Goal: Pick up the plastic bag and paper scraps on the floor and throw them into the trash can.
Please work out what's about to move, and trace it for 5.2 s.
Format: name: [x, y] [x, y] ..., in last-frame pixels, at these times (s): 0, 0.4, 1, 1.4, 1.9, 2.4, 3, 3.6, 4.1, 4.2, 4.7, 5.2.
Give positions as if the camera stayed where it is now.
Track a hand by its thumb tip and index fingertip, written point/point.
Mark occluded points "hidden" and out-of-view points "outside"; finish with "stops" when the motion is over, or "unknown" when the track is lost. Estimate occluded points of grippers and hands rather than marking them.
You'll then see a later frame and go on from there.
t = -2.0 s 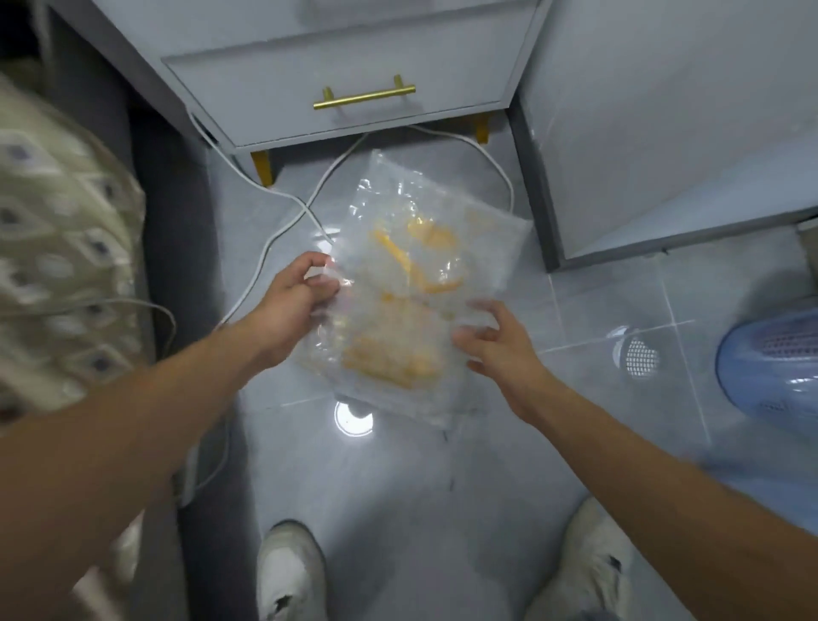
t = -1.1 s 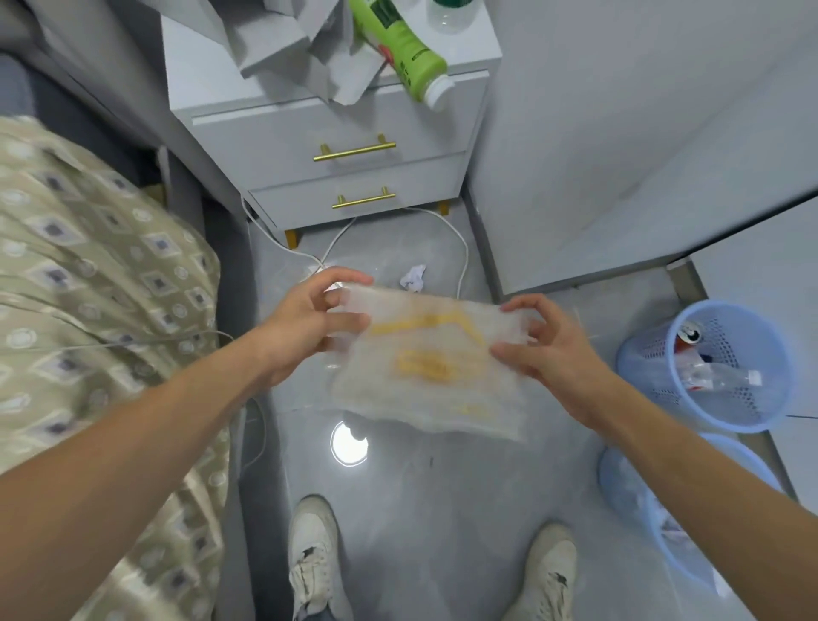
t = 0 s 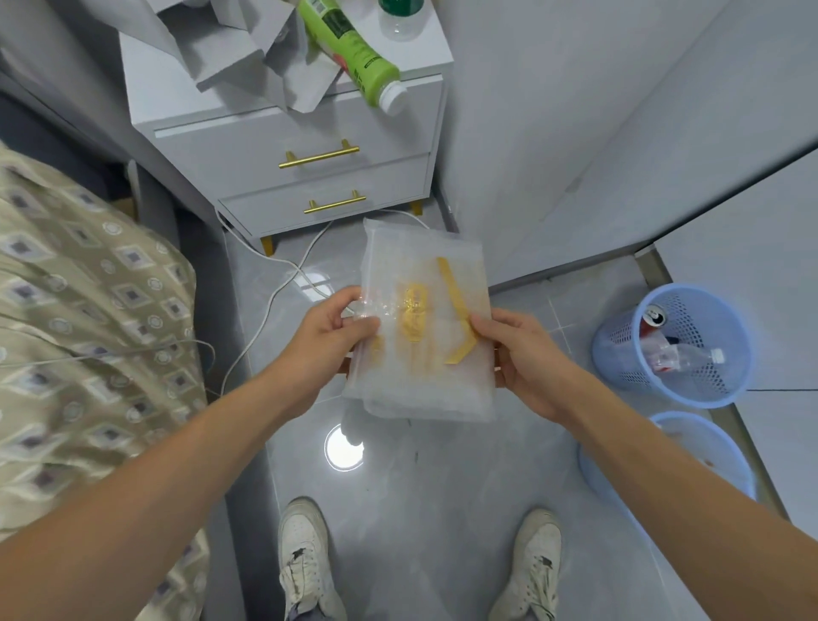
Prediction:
clear plastic bag with orange print: [423, 323] [448, 359] [682, 480] [704, 490] [671, 480] [642, 462] [668, 464] stops
crumpled white paper scrap: [390, 279] [390, 279] [390, 279] [390, 279] [390, 279] [390, 279] [390, 279] [390, 279] [390, 279] [388, 279] [405, 301] [634, 448]
yellowish paper scrap: hidden hidden [367, 334] [367, 334] [367, 334] [367, 334] [367, 334] [367, 334] [367, 334] [370, 331] [383, 360] [598, 450]
left hand: [375, 321]/[388, 303] [391, 305]/[419, 319] [676, 487]/[687, 444] [693, 491]/[725, 469] [636, 478]/[653, 462] [606, 488]/[635, 460] [674, 488]/[692, 457] [431, 389]/[438, 371] [368, 346]/[371, 325] [371, 348]/[374, 332] [378, 361]/[376, 359] [601, 453]/[598, 447]
right hand: [470, 321]/[453, 319] [523, 325]/[488, 337] [705, 497]/[723, 474] [723, 517]/[743, 493] [665, 520]/[676, 489] [639, 509]/[638, 483] [708, 502]/[713, 474] [478, 390]/[472, 377] [392, 306]/[385, 286] [390, 301]/[378, 279] [404, 318]/[394, 312] [632, 464]/[616, 446]

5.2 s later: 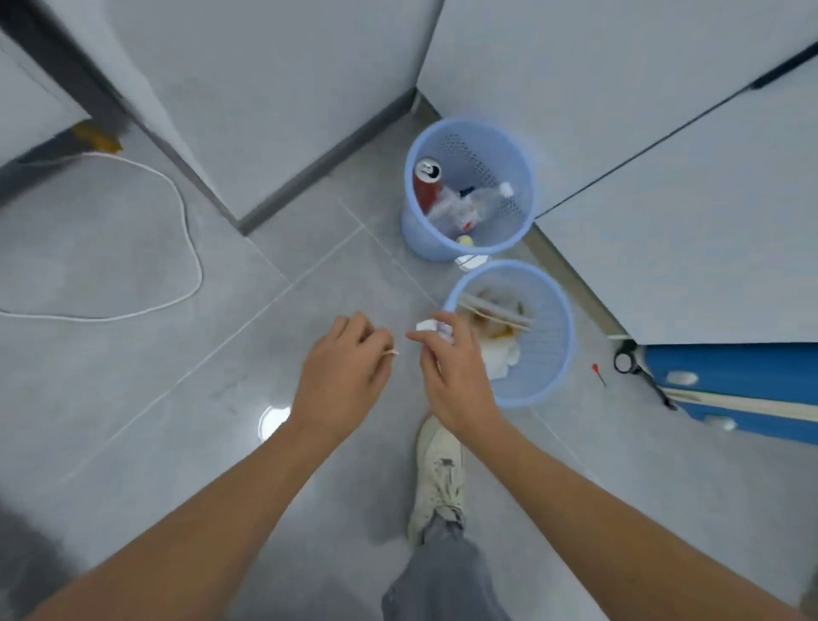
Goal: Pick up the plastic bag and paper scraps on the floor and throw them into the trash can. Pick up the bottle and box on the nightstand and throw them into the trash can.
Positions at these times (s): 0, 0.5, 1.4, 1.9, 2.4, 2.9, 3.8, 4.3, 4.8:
crumpled white paper scrap: [432, 329] [521, 338] hidden hidden hidden hidden hidden hidden hidden
yellowish paper scrap: [390, 352] hidden hidden hidden hidden hidden hidden [456, 334] [456, 334]
red-label bottle with yellow cap: hidden hidden hidden hidden hidden hidden hidden [507, 104] [473, 161]
clear bottle with green cap: hidden hidden hidden hidden hidden hidden outside [544, 171] [489, 193]
left hand: [387, 356]/[383, 351] [510, 366]/[507, 335] unknown
right hand: [428, 349]/[410, 337] [523, 359]/[509, 337] unknown

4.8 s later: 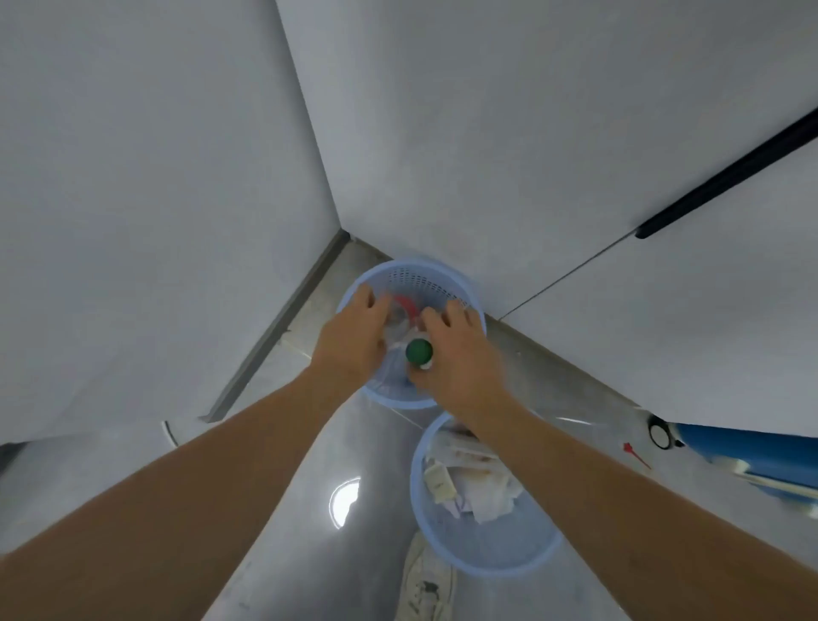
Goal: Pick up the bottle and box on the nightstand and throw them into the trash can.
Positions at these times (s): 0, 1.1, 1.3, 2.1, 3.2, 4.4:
clear bottle with green cap: [419, 355] [388, 368] stops
clear bottle with white cap: outside outside outside outside [174, 420] [420, 303]
lime green bottle: outside outside outside outside [411, 414] [443, 338]
left hand: [378, 336]/[379, 317] outside outside outside [170, 493]/[77, 403] [413, 330]/[415, 261]
right hand: [410, 364]/[426, 328] outside outside outside [417, 489]/[443, 461] [448, 339]/[457, 322]

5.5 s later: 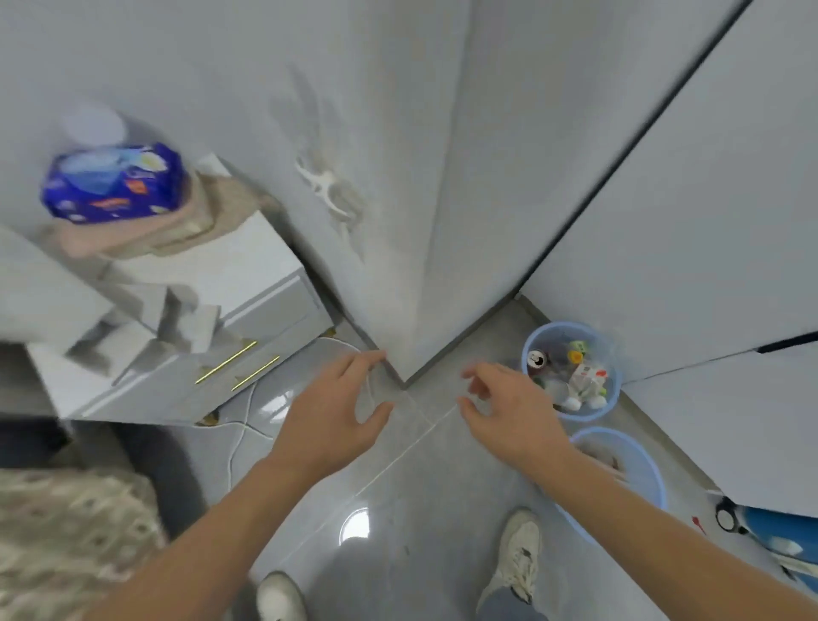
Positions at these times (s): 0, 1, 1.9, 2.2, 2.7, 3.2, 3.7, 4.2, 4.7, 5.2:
long white cardboard box: hidden [4, 291] outside [13, 430] [518, 502] [638, 518] [655, 520] [634, 508] [645, 502] [665, 531]
long white cardboard box: [68, 320] [68, 320] [127, 339] [209, 376] [561, 483] [674, 512] [682, 526] [656, 524] [659, 524] [686, 546]
left hand: [390, 404]/[384, 356] [103, 274]/[14, 273] [34, 396]/outside [114, 452]/[35, 409] [507, 527]/[466, 468] [643, 541]/[608, 489] [664, 555]/[630, 495] [609, 529]/[614, 495] [631, 506]/[611, 453] [633, 502]/[623, 471]
right hand: [460, 400]/[461, 382] [169, 318]/[145, 302] [172, 390]/[161, 333] [251, 441]/[250, 378] [592, 570]/[597, 500] [669, 559]/[682, 520] [668, 559]/[686, 543] [652, 559]/[659, 533] [629, 528]/[667, 502] [679, 537]/[695, 517]

